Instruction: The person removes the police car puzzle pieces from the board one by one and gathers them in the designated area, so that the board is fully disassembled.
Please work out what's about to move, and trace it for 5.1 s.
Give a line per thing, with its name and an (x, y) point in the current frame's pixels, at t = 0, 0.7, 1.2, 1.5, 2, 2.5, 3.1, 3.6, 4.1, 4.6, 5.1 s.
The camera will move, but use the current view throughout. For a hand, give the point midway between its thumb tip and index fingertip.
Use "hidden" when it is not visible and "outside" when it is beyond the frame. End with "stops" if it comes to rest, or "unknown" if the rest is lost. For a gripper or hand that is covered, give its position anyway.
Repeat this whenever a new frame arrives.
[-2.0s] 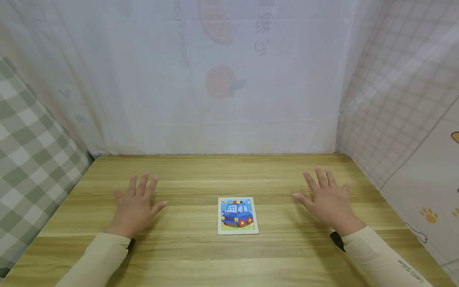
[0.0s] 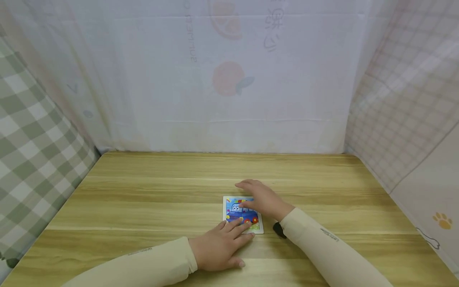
light blue corner puzzle piece with logo: (230, 202) (230, 202) (231, 202) (231, 202) (231, 202) (231, 201) (231, 201) (239, 192) (261, 192) (270, 198) (273, 202)
right hand: (242, 197) (236, 203) (235, 205) (235, 205) (236, 205) (235, 204) (234, 200) (245, 190) (266, 190) (274, 196) (276, 200)

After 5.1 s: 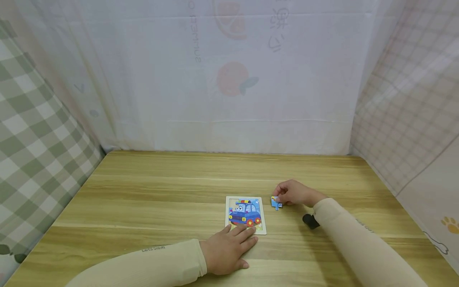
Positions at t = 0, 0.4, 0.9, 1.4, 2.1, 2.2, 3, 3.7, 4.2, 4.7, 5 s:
right hand: (280, 201) (279, 203) (279, 204) (279, 204) (269, 194) (266, 193) (246, 202) (244, 206) (245, 206) (245, 204) (246, 201)

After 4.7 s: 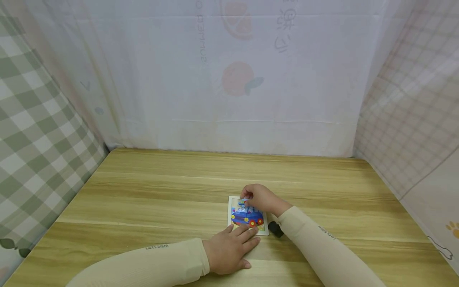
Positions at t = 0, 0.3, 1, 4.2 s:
puzzle piece with red and yellow siren: (245, 203) (245, 201) (258, 194) (295, 206)
right hand: (248, 204) (249, 202) (262, 194) (300, 206)

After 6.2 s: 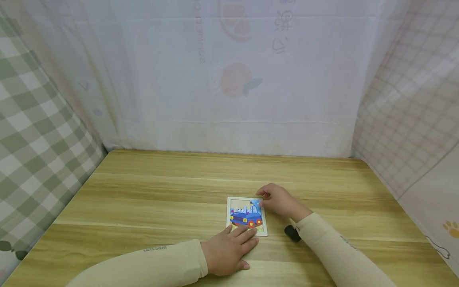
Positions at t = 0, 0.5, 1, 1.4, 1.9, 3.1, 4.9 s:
sky blue corner puzzle piece: (256, 204) (256, 204) (256, 204) (256, 203) (256, 202) (263, 200) (312, 204)
right hand: (263, 202) (260, 206) (259, 208) (259, 207) (260, 204) (266, 199) (316, 201)

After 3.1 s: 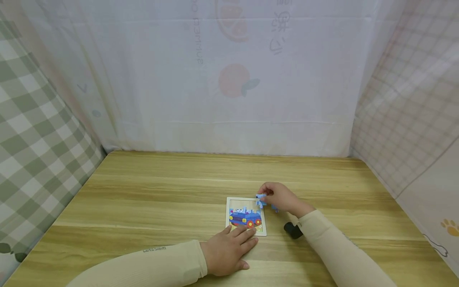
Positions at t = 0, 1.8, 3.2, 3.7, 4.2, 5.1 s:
sky blue corner puzzle piece: (262, 200) (311, 203) (312, 207) stops
right hand: (265, 199) (314, 201) (318, 206) (318, 207) (318, 207) (303, 198)

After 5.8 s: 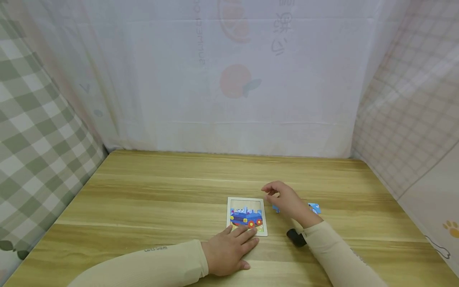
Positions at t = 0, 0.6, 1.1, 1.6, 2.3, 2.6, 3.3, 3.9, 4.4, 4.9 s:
dark blue puzzle piece with headlight: (235, 214) (235, 214) (235, 214) (234, 214) (234, 214) (235, 212) (239, 210) (262, 203) (273, 210) (277, 217)
right hand: (269, 195) (246, 206) (240, 213) (239, 215) (239, 215) (240, 214) (243, 208) (268, 202) (278, 209) (282, 216)

